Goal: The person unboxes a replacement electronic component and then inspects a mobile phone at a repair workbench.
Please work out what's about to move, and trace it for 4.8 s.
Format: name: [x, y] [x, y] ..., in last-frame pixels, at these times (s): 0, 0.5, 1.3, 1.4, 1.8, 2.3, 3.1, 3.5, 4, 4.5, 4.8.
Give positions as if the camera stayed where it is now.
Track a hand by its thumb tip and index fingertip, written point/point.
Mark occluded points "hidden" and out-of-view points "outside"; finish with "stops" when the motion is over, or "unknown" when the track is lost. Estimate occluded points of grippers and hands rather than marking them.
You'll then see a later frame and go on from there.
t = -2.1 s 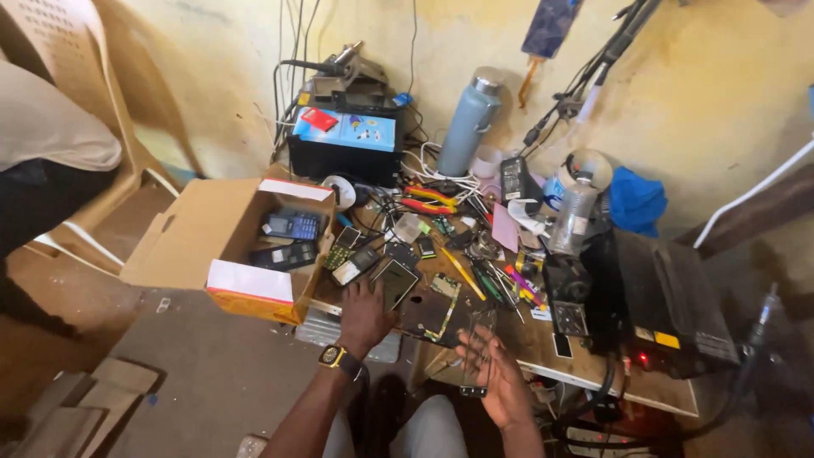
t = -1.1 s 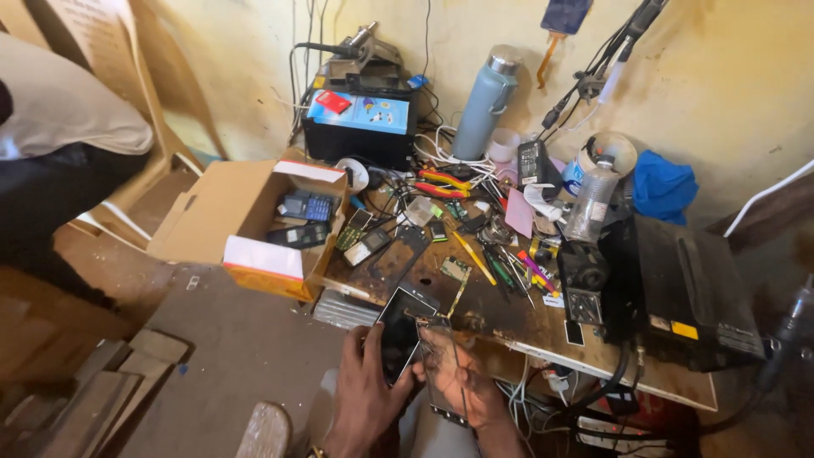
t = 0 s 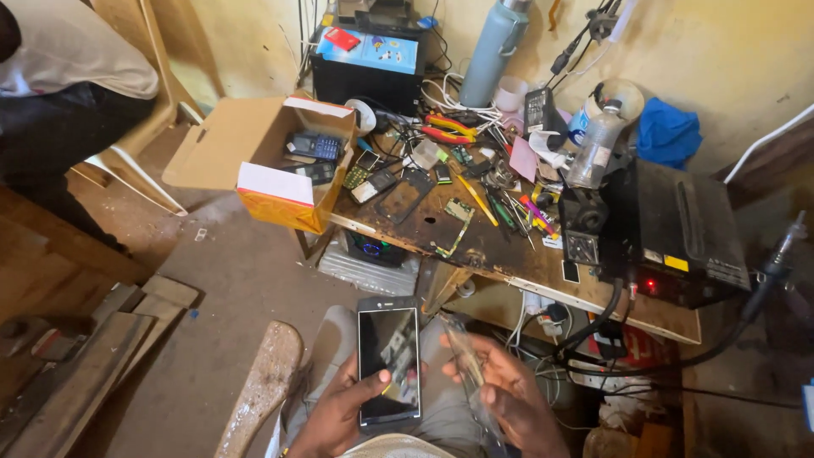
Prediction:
transparent touchscreen glass with black border: [472, 378] [460, 358] [498, 376] [497, 376] [499, 378] [503, 376] [503, 381] [502, 378] [467, 381] [445, 374] [426, 373]
left hand: [389, 374]/[400, 341] [395, 380]/[404, 346] [396, 394]/[410, 367] [399, 391]/[410, 364] [399, 393]/[408, 358] [399, 396]/[411, 351] [400, 404]/[409, 360] [401, 398]/[410, 352] [402, 393]/[409, 341] [407, 390]/[414, 347] [389, 390]/[412, 341]
right hand: [483, 389]/[453, 341] [475, 390]/[453, 339] [525, 350]/[457, 347] [525, 352]/[458, 347] [525, 347]/[458, 353] [532, 342]/[462, 351] [530, 349]/[465, 354] [529, 342]/[458, 348] [482, 400]/[458, 366] [440, 406]/[444, 345] [412, 405]/[440, 344]

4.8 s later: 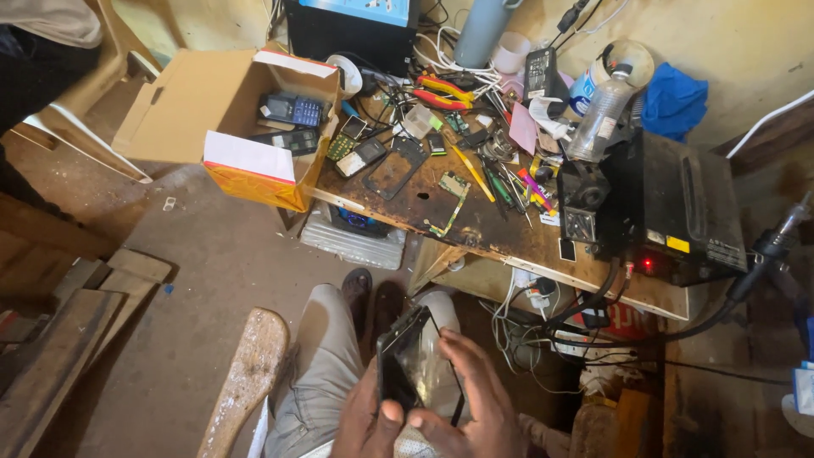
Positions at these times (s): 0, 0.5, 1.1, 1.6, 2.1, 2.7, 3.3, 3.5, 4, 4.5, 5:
black smartphone body: [404, 365] [412, 361] [415, 364] [416, 377] [423, 392] [428, 409] [432, 414] [432, 415] [431, 415] [432, 417] [439, 422]
transparent touchscreen glass with black border: [427, 374] [417, 362] [417, 364] [418, 376] [425, 388] [428, 408] [432, 412] [432, 414] [431, 414] [432, 416] [439, 421]
left hand: [391, 407]/[410, 338] [389, 395]/[388, 366] [412, 410]/[386, 368] [390, 396]/[397, 368] [393, 411]/[394, 383] [411, 413]/[437, 375] [425, 420]/[444, 384] [429, 422]/[448, 384] [413, 405]/[447, 384] [419, 406]/[449, 386] [430, 415]/[442, 384]
right hand: [413, 411]/[441, 341] [399, 396]/[433, 339] [400, 401]/[427, 343] [404, 396]/[432, 344] [407, 376]/[428, 328] [414, 375]/[425, 346] [477, 373]/[464, 366] [472, 371]/[460, 352] [466, 367]/[458, 353] [471, 359]/[459, 356] [441, 373]/[430, 364]

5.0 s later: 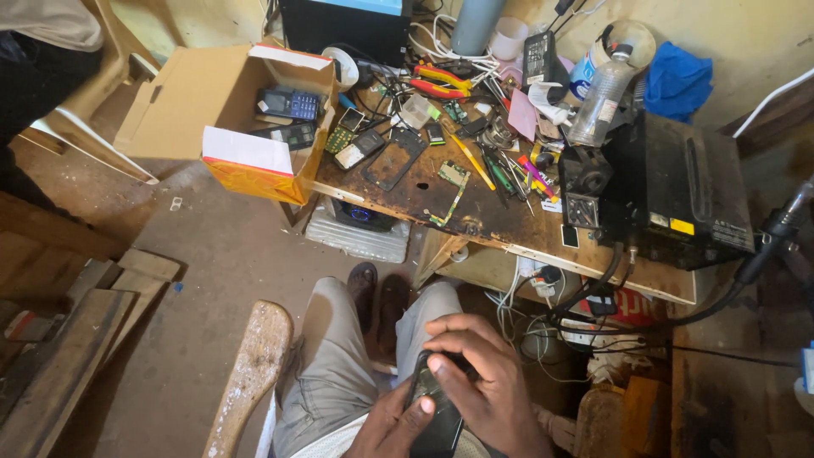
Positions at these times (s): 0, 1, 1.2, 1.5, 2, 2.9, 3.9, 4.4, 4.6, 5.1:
black smartphone body: [438, 406] [436, 404] [435, 407] [436, 403] [415, 382] [389, 358] [401, 353] [404, 351] [423, 368] [431, 403]
transparent touchscreen glass with black border: [438, 405] [436, 402] [436, 406] [437, 402] [415, 382] hidden hidden hidden hidden hidden
left hand: [429, 399]/[442, 370] [426, 396]/[424, 360] [432, 396]/[435, 360] [431, 390]/[444, 364] [391, 363]/[419, 347] [372, 353]/[412, 346] [349, 319]/[438, 289] [349, 324]/[462, 337] [376, 335]/[460, 339] [403, 369]/[454, 358]
right hand: [436, 357]/[427, 349] [433, 355]/[417, 344] [431, 356]/[418, 353] [432, 354]/[418, 347] [460, 382]/[456, 378] [399, 399]/[410, 399] [416, 433]/[418, 425] [454, 421]/[451, 407] [465, 404]/[461, 389] [431, 364]/[435, 348]

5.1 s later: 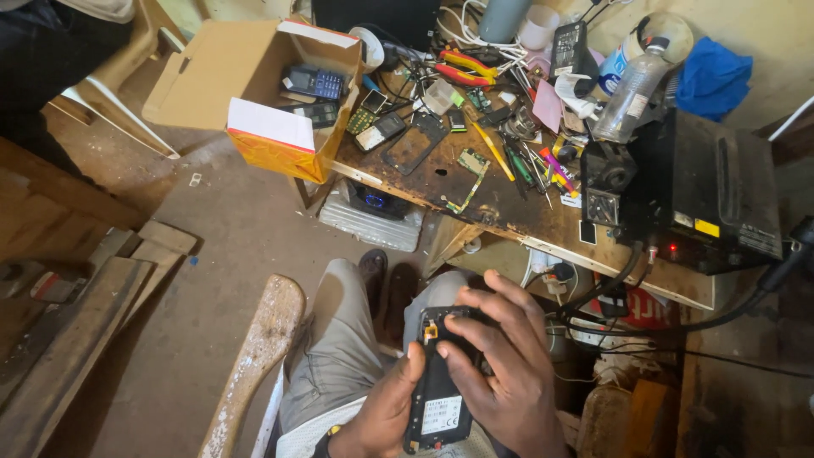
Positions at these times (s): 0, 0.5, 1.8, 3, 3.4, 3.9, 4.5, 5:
black smartphone body: [441, 378] [446, 380] [456, 383] [452, 384] [451, 386] [454, 388] stops
left hand: [414, 345]/[465, 339] [423, 365]/[452, 337] [442, 354]/[479, 329] [439, 358]/[482, 336] [439, 362]/[483, 329] [442, 365]/[479, 329] [444, 363]/[485, 346] [427, 351]/[476, 381]
right hand: [445, 338]/[450, 323] [451, 338]/[456, 324] [467, 326]/[468, 320] [457, 353]/[461, 342] [457, 351]/[463, 347] [463, 347]/[470, 338] [466, 346]/[468, 334] [465, 345]/[461, 324]

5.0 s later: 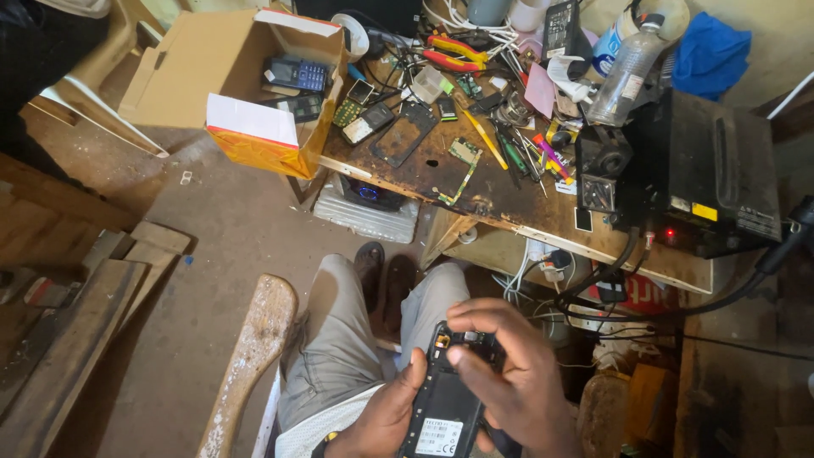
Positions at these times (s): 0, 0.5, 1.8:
right hand: [456, 347]/[452, 325] [438, 355]/[446, 335] [454, 351]/[455, 343]

